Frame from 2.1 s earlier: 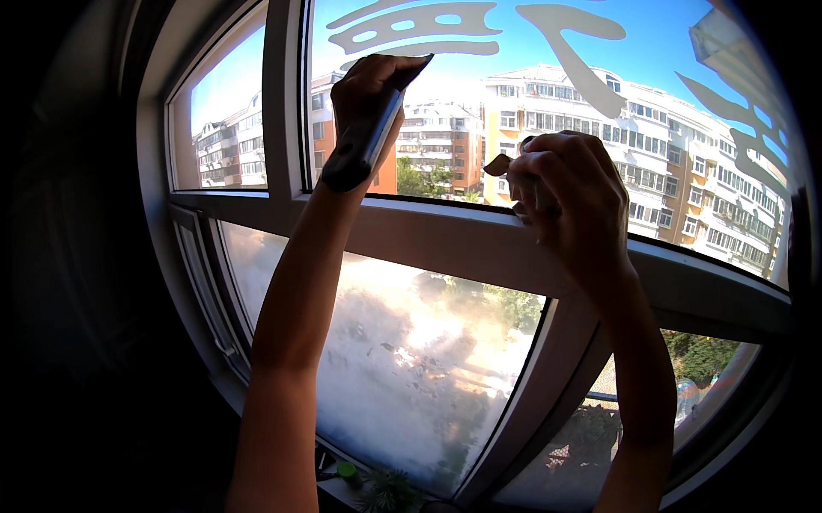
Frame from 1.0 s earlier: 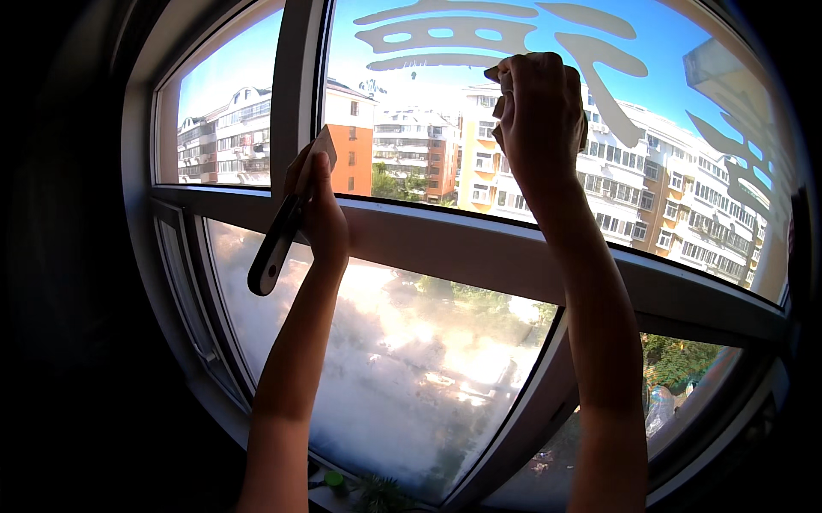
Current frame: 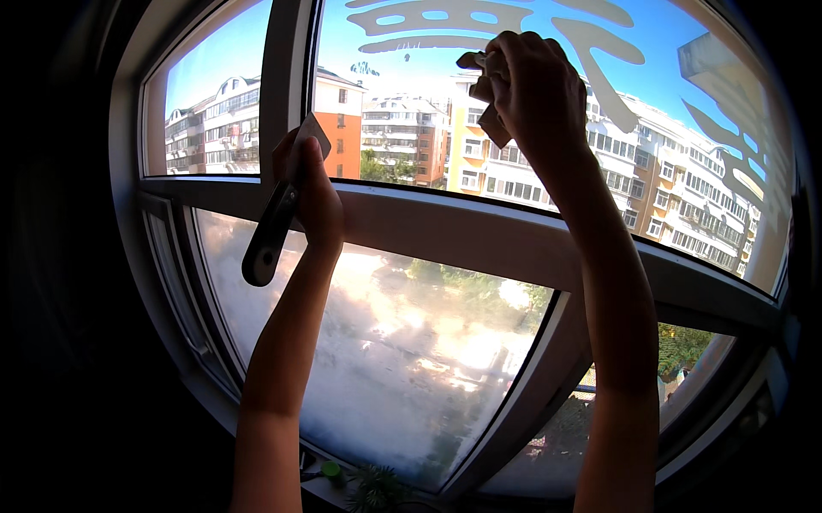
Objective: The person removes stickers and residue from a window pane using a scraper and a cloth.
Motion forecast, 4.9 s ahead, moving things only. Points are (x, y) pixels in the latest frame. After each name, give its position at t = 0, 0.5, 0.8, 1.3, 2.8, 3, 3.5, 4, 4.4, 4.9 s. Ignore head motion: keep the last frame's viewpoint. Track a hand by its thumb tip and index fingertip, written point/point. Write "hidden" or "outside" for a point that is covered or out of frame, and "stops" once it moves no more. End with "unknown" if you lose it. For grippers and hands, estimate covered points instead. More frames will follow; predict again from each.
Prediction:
black-handled scraper: (286, 196) (292, 194) (293, 198) (274, 190) (381, 147) (376, 126) (369, 125) (377, 119) (380, 113) (372, 109)
crumpled cloth: (495, 92) (413, 100) (474, 70) (487, 127) (488, 153) (487, 153) (477, 153) stops
left hand: (313, 140)/(309, 131) (312, 140)/(306, 133) (314, 139)/(306, 134) (292, 143)/(292, 140) (401, 103)/(407, 82) (405, 87)/(412, 69) (401, 85)/(407, 63) (399, 79)/(410, 57) stops
right hand: (489, 70)/(495, 60) (414, 76)/(416, 58) (441, 51)/(441, 44) (476, 111)/(481, 99) (505, 140)/(498, 122) (501, 142)/(494, 125) (486, 156)/(482, 135) (484, 155)/(482, 139) (474, 154)/(483, 143) (474, 154)/(482, 142)

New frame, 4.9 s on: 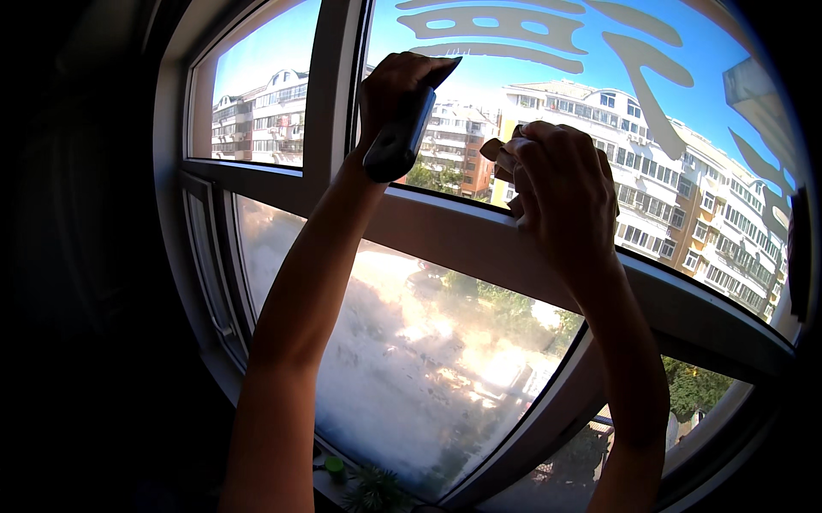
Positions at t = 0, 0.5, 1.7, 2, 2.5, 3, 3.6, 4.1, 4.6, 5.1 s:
black-handled scraper: (414, 113) (419, 127) (417, 125) (413, 127) (409, 122) (408, 120) (410, 108) (412, 109) (406, 155) (323, 157)
crumpled cloth: (515, 167) (516, 169) (515, 169) (515, 170) (513, 168) (512, 170) (512, 169) (512, 168) (512, 170) (552, 144)
left hand: (439, 81)/(449, 62) (445, 89)/(451, 68) (440, 87)/(450, 66) (440, 83)/(445, 72) (441, 78)/(442, 68) (433, 84)/(446, 66) (443, 69)/(444, 59) (442, 68)/(445, 60) (444, 105)/(451, 97) (381, 121)/(379, 115)
right hand: (513, 167)/(522, 155) (511, 167)/(522, 155) (513, 172)/(522, 163) (509, 172)/(521, 161) (510, 172)/(519, 158) (507, 174)/(515, 165) (507, 174)/(515, 165) (513, 177)/(515, 160) (508, 174)/(517, 165) (557, 124)/(559, 109)

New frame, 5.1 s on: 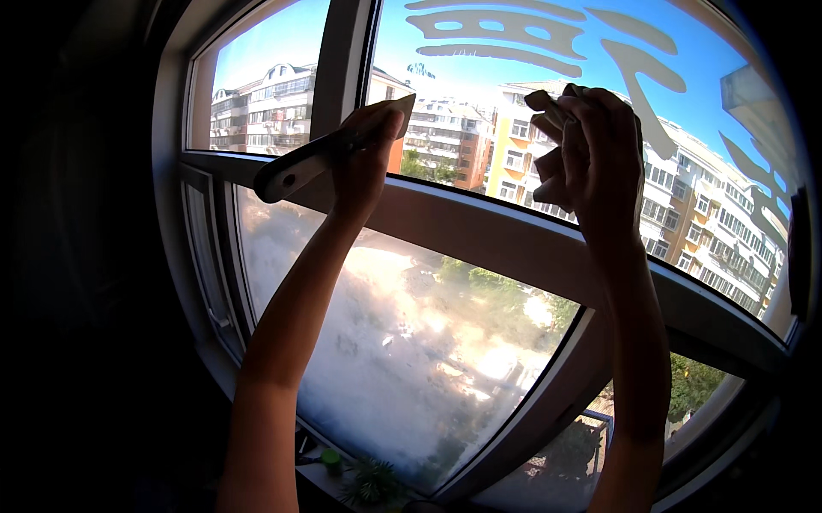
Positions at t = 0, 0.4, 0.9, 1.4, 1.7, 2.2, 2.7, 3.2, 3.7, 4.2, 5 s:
black-handled scraper: (339, 147) (314, 181) (313, 185) (315, 180) (319, 182) (283, 184) (307, 198) (264, 219) (259, 236) (268, 216) (476, 145)
crumpled cloth: (560, 144) (475, 83) (519, 96) (466, 97) (574, 109) (425, 130) (611, 100) (399, 114) (398, 158) (408, 175) (609, 195)
left hand: (397, 115)/(395, 109) (338, 134)/(351, 139) (329, 136)/(345, 152) (342, 134)/(354, 149) (347, 133)/(358, 150) (309, 140)/(325, 145) (341, 156)/(348, 161) (290, 175)/(296, 170) (284, 194)/(294, 187) (310, 174)/(312, 167) (507, 96)/(513, 85)
right hand: (566, 125)/(569, 111) (455, 78)/(446, 59) (519, 75)/(527, 63) (463, 83)/(468, 65) (578, 80)/(582, 71) (416, 134)/(411, 102) (594, 87)/(594, 46) (391, 122)/(359, 91) (362, 173)/(356, 155) (399, 171)/(406, 144) (616, 205)/(619, 177)

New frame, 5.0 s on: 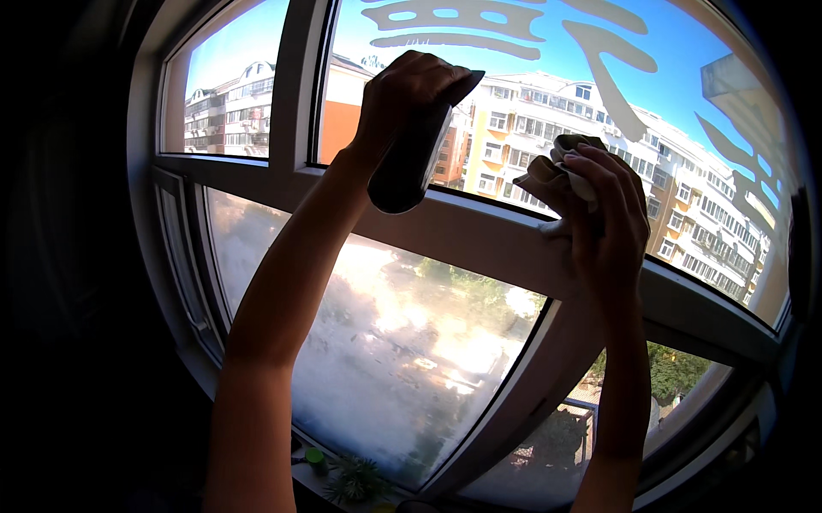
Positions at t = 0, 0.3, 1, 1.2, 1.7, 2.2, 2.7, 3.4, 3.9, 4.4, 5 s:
black-handled scraper: (425, 136) (440, 120) (379, 118) (377, 124) (361, 125) (359, 130) (361, 138) (367, 126) (360, 125) (361, 106) (347, 104)
left hand: (457, 85)/(463, 73) (470, 79)/(474, 66) (405, 78)/(413, 63) (404, 84)/(410, 67) (379, 89)/(388, 74) (374, 91)/(380, 77) (370, 90)/(378, 79) (374, 95)/(384, 79) (368, 90)/(377, 76) (369, 79)/(376, 62) (361, 78)/(368, 64)

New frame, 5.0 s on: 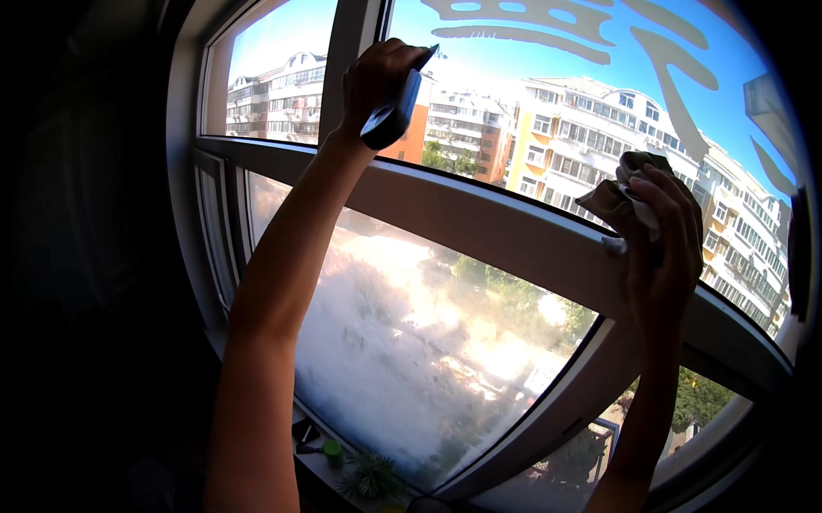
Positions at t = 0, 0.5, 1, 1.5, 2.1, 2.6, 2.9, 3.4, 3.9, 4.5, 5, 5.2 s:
black-handled scraper: (402, 95) (404, 118) (412, 118) (406, 129) (404, 114) (401, 118) (398, 115) (416, 111) (416, 92) (404, 107) stops
left hand: (418, 69)/(426, 55) (421, 79)/(431, 67) (421, 78)/(432, 65) (421, 81)/(427, 69) (428, 72)/(429, 64) (425, 76)/(425, 68) (418, 77)/(426, 67) (429, 80)/(437, 68) (431, 61)/(429, 55) (428, 71)/(428, 65) stops

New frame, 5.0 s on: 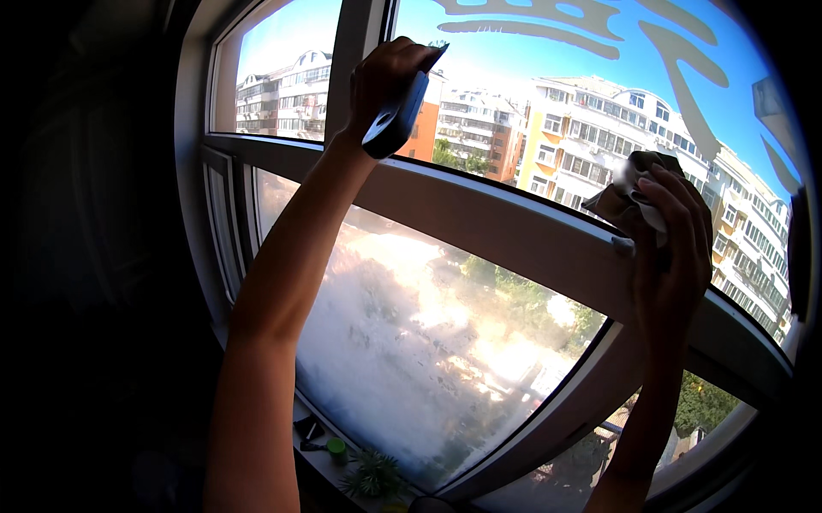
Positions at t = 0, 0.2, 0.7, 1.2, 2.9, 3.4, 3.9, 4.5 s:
black-handled scraper: (407, 97) (407, 103) (406, 117) (409, 114) (408, 113) (414, 92) (410, 98) (406, 105)

